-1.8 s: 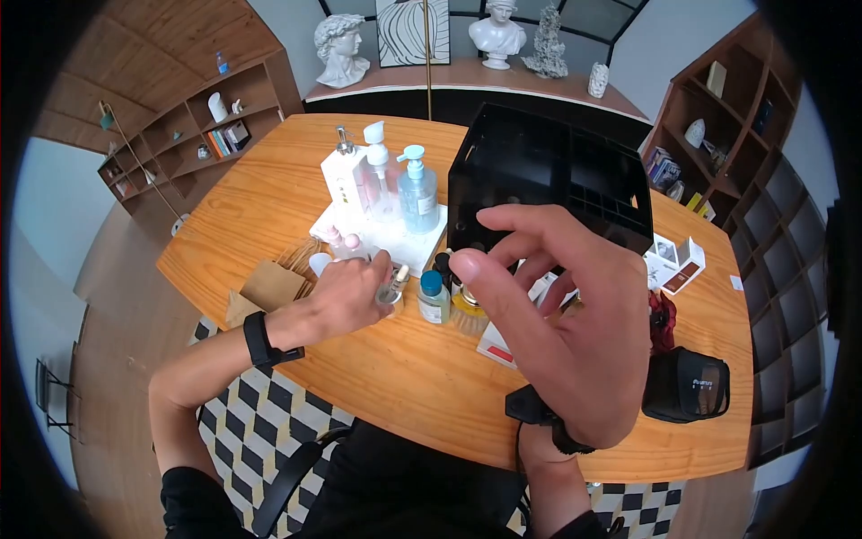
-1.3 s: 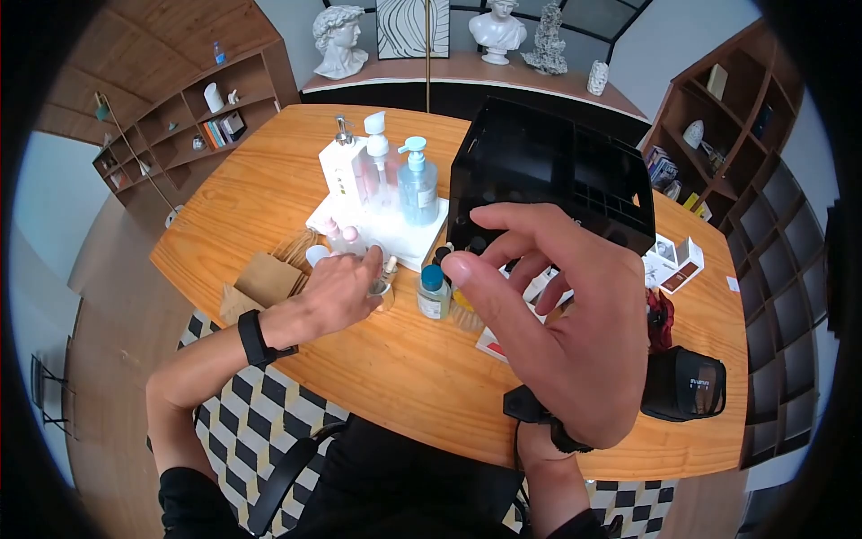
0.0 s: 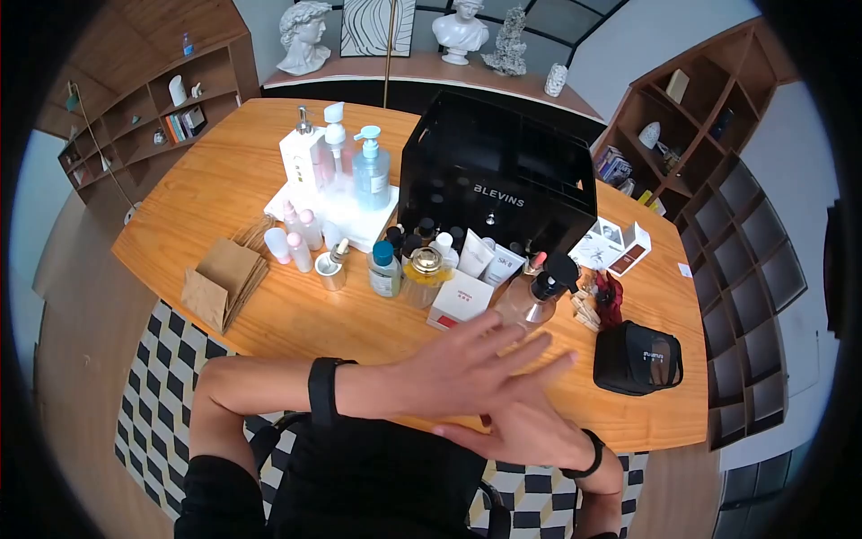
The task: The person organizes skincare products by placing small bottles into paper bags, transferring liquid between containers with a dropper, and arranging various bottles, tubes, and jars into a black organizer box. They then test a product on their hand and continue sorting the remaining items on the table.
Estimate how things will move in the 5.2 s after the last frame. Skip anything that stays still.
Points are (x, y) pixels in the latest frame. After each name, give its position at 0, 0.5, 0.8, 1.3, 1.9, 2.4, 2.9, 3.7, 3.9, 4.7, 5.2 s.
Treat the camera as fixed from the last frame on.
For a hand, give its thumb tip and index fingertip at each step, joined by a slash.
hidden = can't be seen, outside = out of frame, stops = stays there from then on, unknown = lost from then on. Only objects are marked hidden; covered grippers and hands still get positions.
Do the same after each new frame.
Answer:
left hand: (513, 382)/(570, 352) (523, 424)/(586, 402) (504, 425)/(547, 398) (460, 401)/(506, 369) (430, 441)/(498, 438) (423, 450)/(492, 444) (432, 413)/(485, 403) (502, 430)/(555, 401) (501, 441)/(550, 426) (471, 428)/(510, 391) (456, 405)/(509, 375)
right hand: (436, 435)/(459, 403) (465, 470)/(462, 447) (473, 456)/(464, 430) (455, 412)/(459, 381) (422, 441)/(428, 424) (342, 450)/(334, 434) (367, 420)/(356, 402) (448, 461)/(416, 425) (441, 452)/(413, 420) (433, 442)/(428, 417) (416, 442)/(399, 415)

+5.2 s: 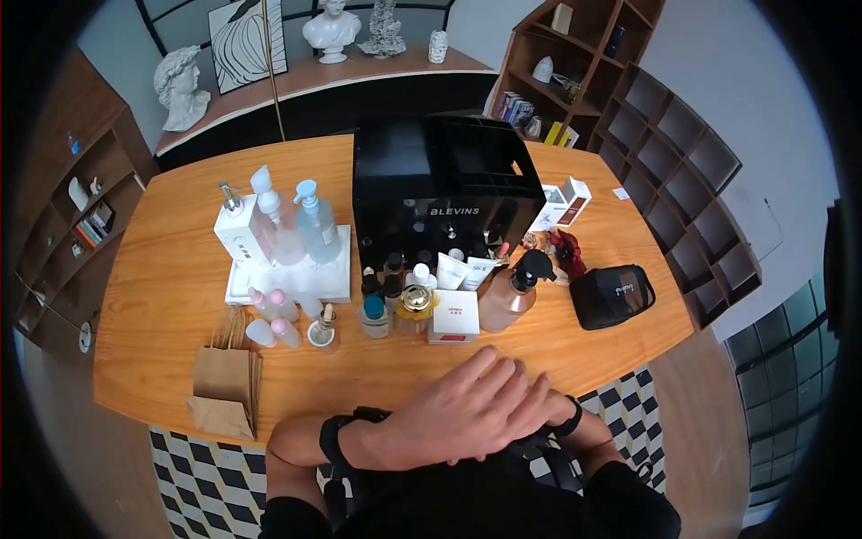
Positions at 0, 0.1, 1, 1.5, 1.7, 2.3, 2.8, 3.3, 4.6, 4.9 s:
left hand: (509, 413)/(540, 376) (514, 413)/(543, 373) (501, 391)/(522, 349) (509, 399)/(525, 362) (506, 396)/(520, 359) (525, 439)/(526, 359) (525, 432)/(522, 355) (530, 439)/(535, 370) (528, 418)/(535, 344) (525, 396)/(527, 383)
right hand: (487, 451)/(461, 437) (489, 437)/(467, 420) (490, 413)/(482, 384) (500, 448)/(459, 428) (498, 454)/(448, 428) (462, 457)/(431, 403) (466, 434)/(464, 370) (469, 436)/(450, 409) (509, 446)/(464, 399) (507, 413)/(488, 385)

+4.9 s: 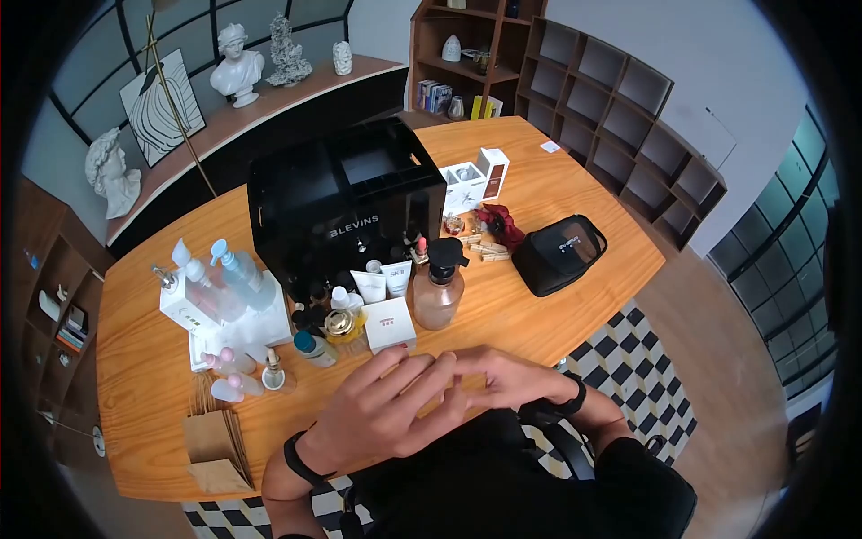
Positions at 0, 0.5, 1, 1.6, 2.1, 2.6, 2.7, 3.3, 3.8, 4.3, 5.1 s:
pinkish pump bottle with black pump: (438, 292) (438, 292) (433, 293) (453, 309) (452, 285) (381, 121) (374, 129) (357, 145) stops
amber bottle with dark cap: hidden hidden hidden (440, 267) (440, 267) (440, 267) (440, 267) (440, 267) (446, 265) (439, 147) (395, 141)
left hand: (450, 398)/(445, 386) (446, 424)/(431, 423) (452, 446)/(459, 410) (457, 444)/(467, 415) (444, 453)/(462, 422) (448, 458)/(464, 430) (440, 460)/(461, 433) (429, 456)/(457, 425) (443, 449)/(461, 420) (443, 449)/(461, 415) (434, 448)/(441, 411)
right hand: (452, 414)/(425, 391) (456, 312)/(465, 263) (435, 312)/(449, 268) (460, 320)/(466, 267) (461, 297)/(471, 240) (378, 122)/(407, 85) (368, 127)/(392, 94) (381, 147)/(394, 116) (443, 265)/(452, 236) (446, 132)/(464, 93) (393, 130)/(397, 107)

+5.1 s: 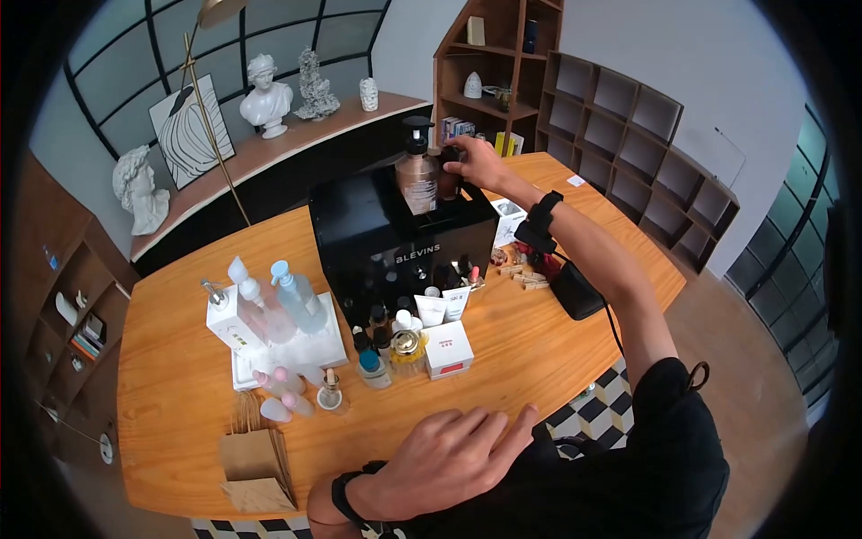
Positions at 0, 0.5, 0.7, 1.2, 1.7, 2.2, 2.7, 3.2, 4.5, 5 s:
pink lipstick in gold case: (474, 280) (474, 280) (474, 280) (486, 281) (469, 161) (451, 188) stops
white box with red label: (447, 349) (447, 349) (447, 349) (447, 349) (447, 349) (447, 349) (447, 349) (445, 349) (347, 204) (336, 209)
left hand: (514, 443)/(522, 406) (519, 445)/(534, 409) (522, 447)/(536, 410) (524, 450)/(537, 413) (514, 450)/(531, 416) (501, 451)/(524, 417) (512, 442)/(530, 409) (510, 446)/(527, 411) (499, 453)/(519, 417) (495, 461)/(520, 422)
right hand: (446, 167)/(448, 145) (500, 229)/(497, 225) (489, 292)/(494, 280) (487, 282)/(499, 261) (474, 170)/(485, 145) (446, 191)/(461, 160) (493, 294)/(494, 290) (458, 367)/(457, 337) (353, 226)/(350, 174) (341, 219)/(338, 185)

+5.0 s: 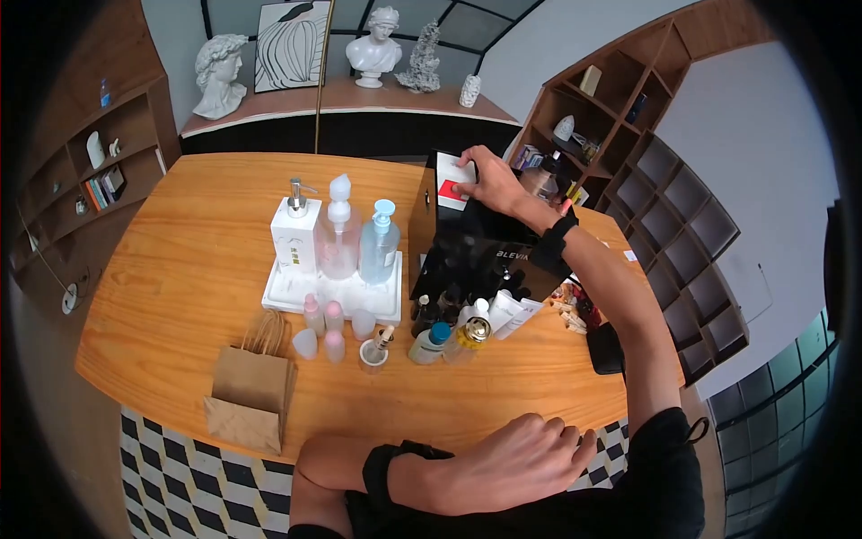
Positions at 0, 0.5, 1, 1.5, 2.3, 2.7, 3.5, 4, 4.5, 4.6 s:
glass perfume bottle with gold cap and yellow ribbon: (469, 338) (469, 338) (469, 338) (469, 338) (473, 339) (519, 306) (489, 176) (526, 177) stops
right hand: (455, 192)/(464, 161) (470, 185)/(461, 169) (506, 206)/(503, 190) (529, 320)/(534, 300) (480, 354)/(475, 327) (528, 294)/(526, 266) (481, 158)/(487, 144) (529, 213)/(528, 204) (513, 311)/(520, 301) (512, 313)/(519, 303)

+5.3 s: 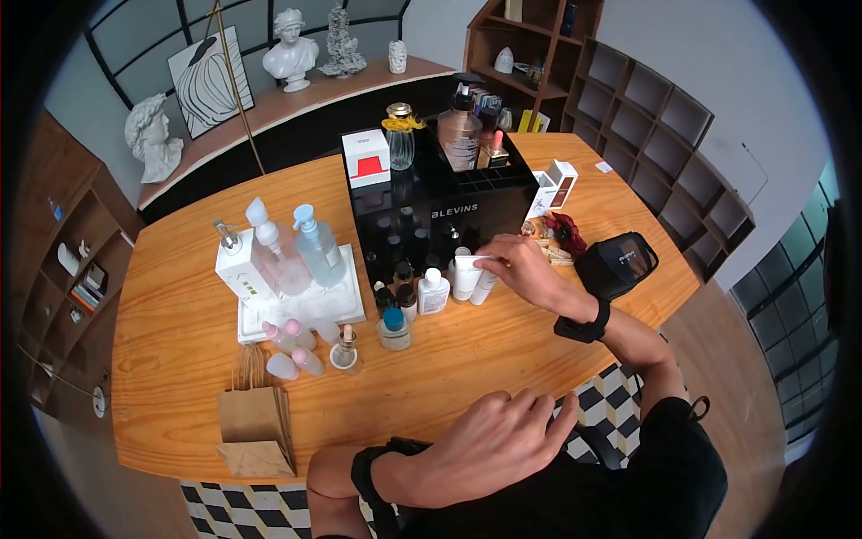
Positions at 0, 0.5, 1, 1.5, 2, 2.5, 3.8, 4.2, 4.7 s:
white squeeze tube: (467, 276) (470, 276) (468, 276) (474, 278) (428, 126) (402, 145) stops
pale blue-white squeeze tube: (485, 284) (486, 287) (485, 287) (493, 295) (450, 153) (425, 159) (425, 145) stops
right hand: (477, 266)/(477, 256) (485, 276)/(482, 251) (481, 281)/(480, 259) (487, 269)/(492, 263) (445, 105)/(449, 102) (407, 124)/(409, 118) (432, 117)/(434, 114) (433, 112)/(436, 104) (498, 286)/(487, 266)

